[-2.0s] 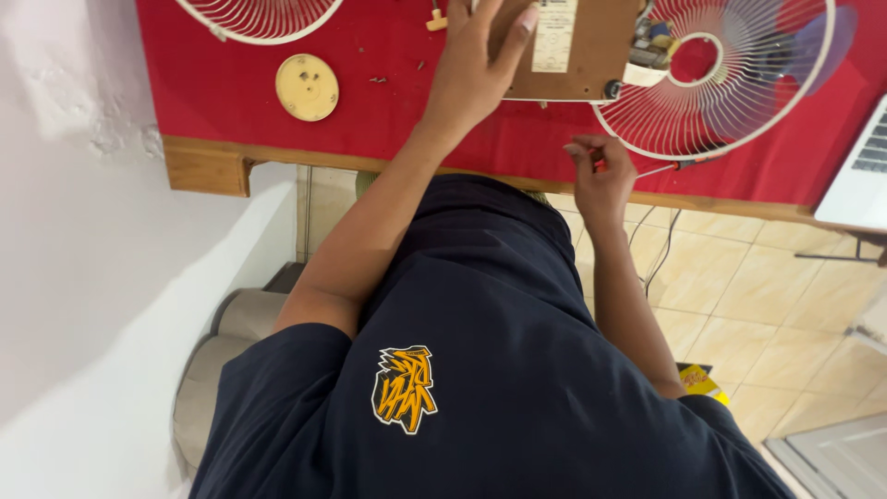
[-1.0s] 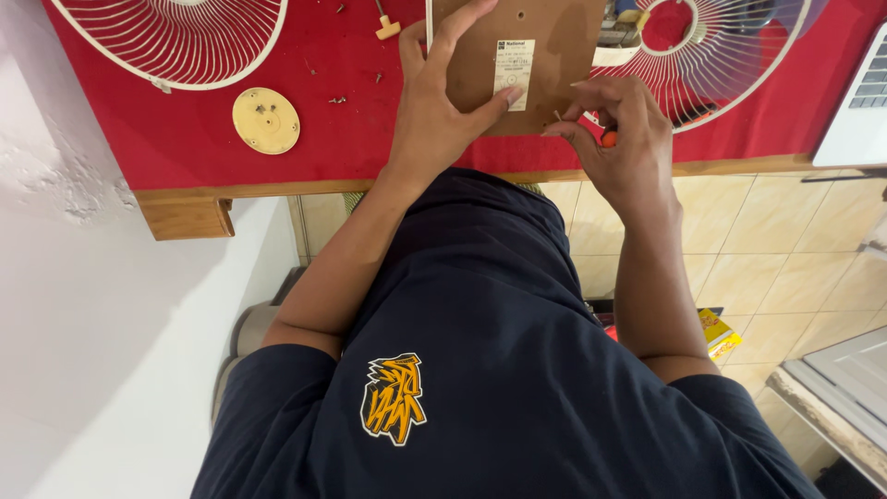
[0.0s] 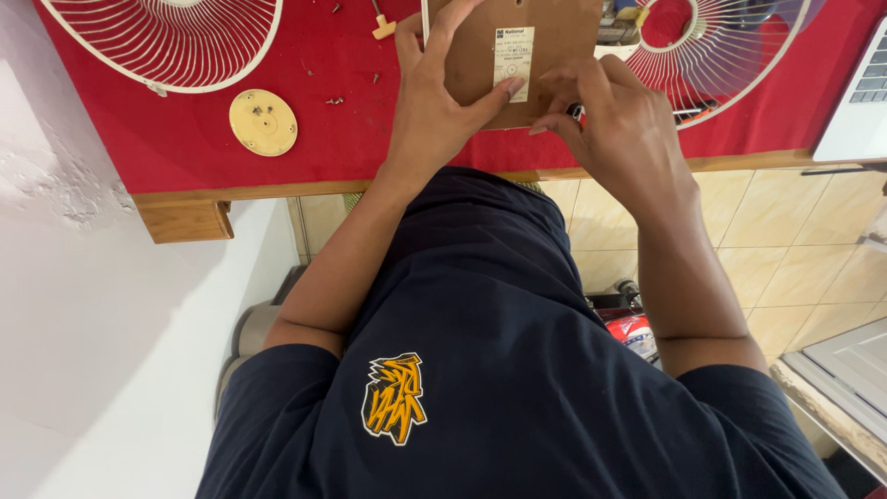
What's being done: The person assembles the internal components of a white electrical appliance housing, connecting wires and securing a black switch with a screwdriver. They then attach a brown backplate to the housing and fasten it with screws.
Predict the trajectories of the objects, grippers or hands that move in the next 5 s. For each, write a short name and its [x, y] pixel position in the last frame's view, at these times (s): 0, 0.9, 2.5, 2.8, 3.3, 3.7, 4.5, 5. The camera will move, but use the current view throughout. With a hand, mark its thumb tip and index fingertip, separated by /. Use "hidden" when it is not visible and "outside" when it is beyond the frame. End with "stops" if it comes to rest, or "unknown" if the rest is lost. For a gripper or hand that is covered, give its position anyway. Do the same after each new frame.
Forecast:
white appliance housing with brown backplate: [517, 57] [513, 29] hidden [474, 15] [503, 36] stops
black and orange screwdriver: [578, 114] hidden [647, 187] [691, 158] [734, 107] [689, 89] [612, 106] [610, 116]
small metal screw: hidden hidden hidden [525, 43] [550, 72] [548, 75] [535, 91] [535, 88]
left hand: [516, 90]/outside [524, 65]/outside unknown
right hand: [537, 121]/[559, 86] [542, 97]/[571, 90] [640, 109]/[660, 125] [736, 88]/[707, 122] [738, 119]/[830, 87] [683, 94]/[770, 74] [618, 141]/[663, 113] [619, 147]/[673, 133]

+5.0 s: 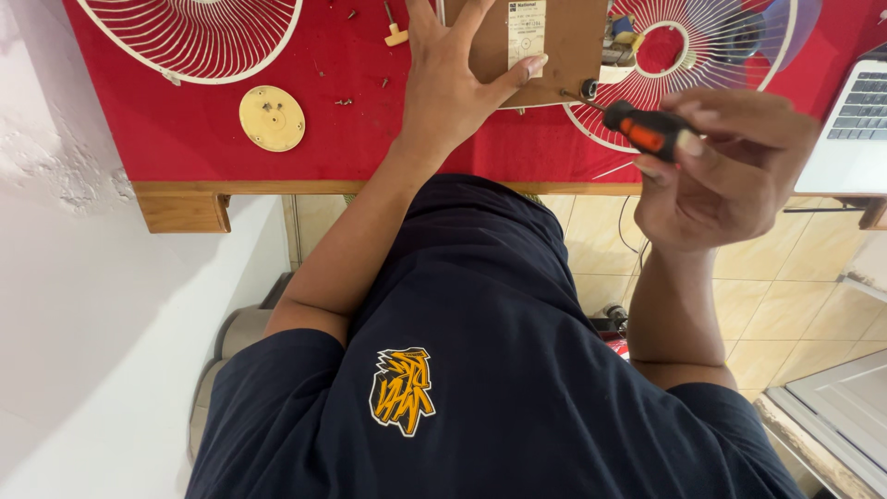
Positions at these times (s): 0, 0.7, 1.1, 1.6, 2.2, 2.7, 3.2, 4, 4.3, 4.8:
black and orange screwdriver: [635, 125] [642, 106] [644, 117] [624, 128] [642, 118] [639, 126] [638, 126] [639, 99] stops
small metal screw: [563, 93] [550, 94] [552, 96] [555, 117] [555, 105] [558, 108] [556, 95] [556, 91] [558, 102] [552, 96]
left hand: [542, 66]/outside [537, 67]/outside [535, 68]/outside [544, 83]/outside [542, 70]/outside [538, 71]/outside [528, 66]/outside [524, 59]/outside [528, 61]/outside [522, 52]/outside
right hand: [641, 155]/[695, 144] [659, 150]/[686, 119] [649, 166]/[695, 132] [610, 159]/[680, 118] [668, 154]/[701, 123] [644, 159]/[703, 133] [624, 157]/[689, 141] [644, 126]/[695, 95] [616, 128]/[696, 96] [624, 134]/[693, 101]

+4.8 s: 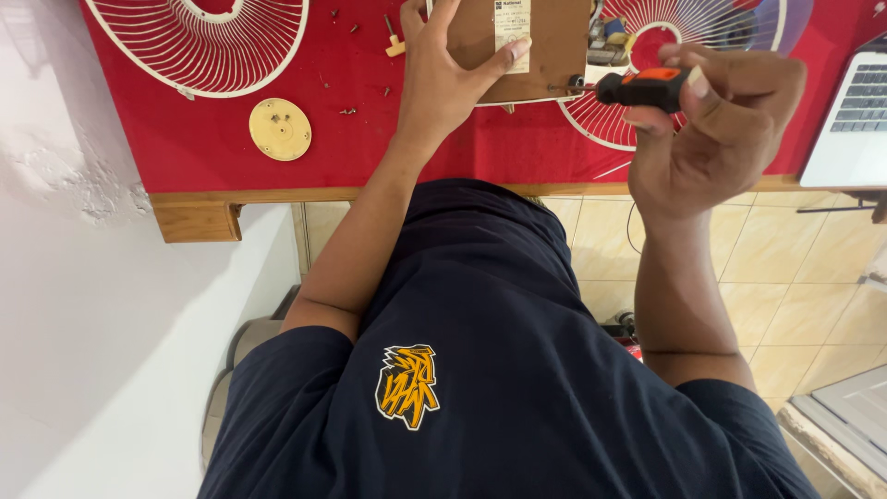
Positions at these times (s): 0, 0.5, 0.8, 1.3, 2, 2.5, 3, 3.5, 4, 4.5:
black and orange screwdriver: [629, 89] [636, 92] [674, 100] hidden hidden hidden hidden hidden hidden hidden
small metal screw: [351, 111] [351, 111] [351, 111] [351, 111] [351, 111] [377, 103] [409, 93] [450, 81] [476, 75] [477, 76]
left hand: [521, 51]/outside [522, 49]/outside [521, 49]/outside [515, 80]/outside [496, 99]/[479, 22] [391, 113]/[363, 70] [360, 100]/[355, 94] [447, 89]/[450, 71] [469, 89]/[473, 69] [469, 87]/[474, 68]
right hand: [621, 121]/[687, 86] [613, 110]/[692, 90] [666, 106]/[737, 103] [526, 95]/[542, 58] [522, 109]/[544, 46] [528, 106]/[534, 58] [521, 107]/[530, 64] stops

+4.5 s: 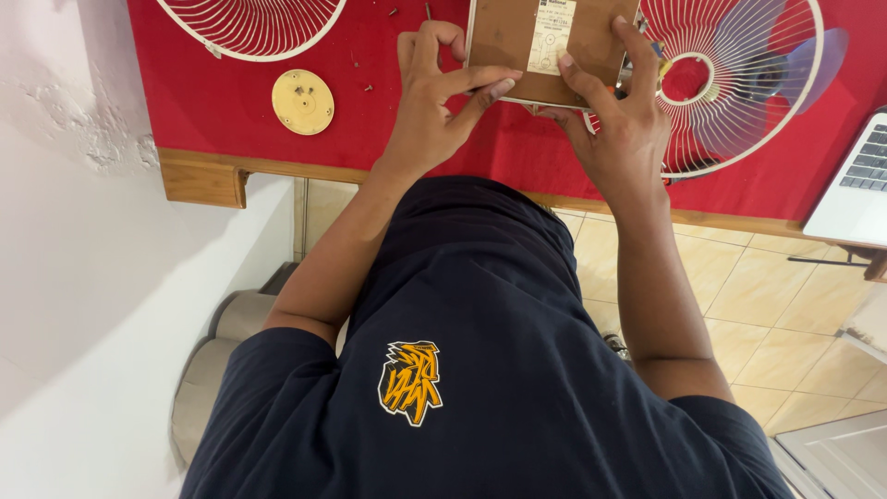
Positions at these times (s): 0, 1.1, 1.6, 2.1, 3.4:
white appliance housing with brown backplate: [550, 47] [554, 44] [556, 44] [561, 41] [574, 42]
black and orange screwdriver: hidden hidden hidden [658, 107] [570, 110]
left hand: [505, 90]/[513, 71] [503, 109]/[505, 90] [513, 115]/[507, 79] [514, 91]/[516, 57] [529, 101]/[520, 75]
right hand: [547, 112]/[566, 68] [550, 116]/[569, 70] [552, 116]/[571, 71] [599, 102]/[638, 56] [526, 94]/[543, 78]

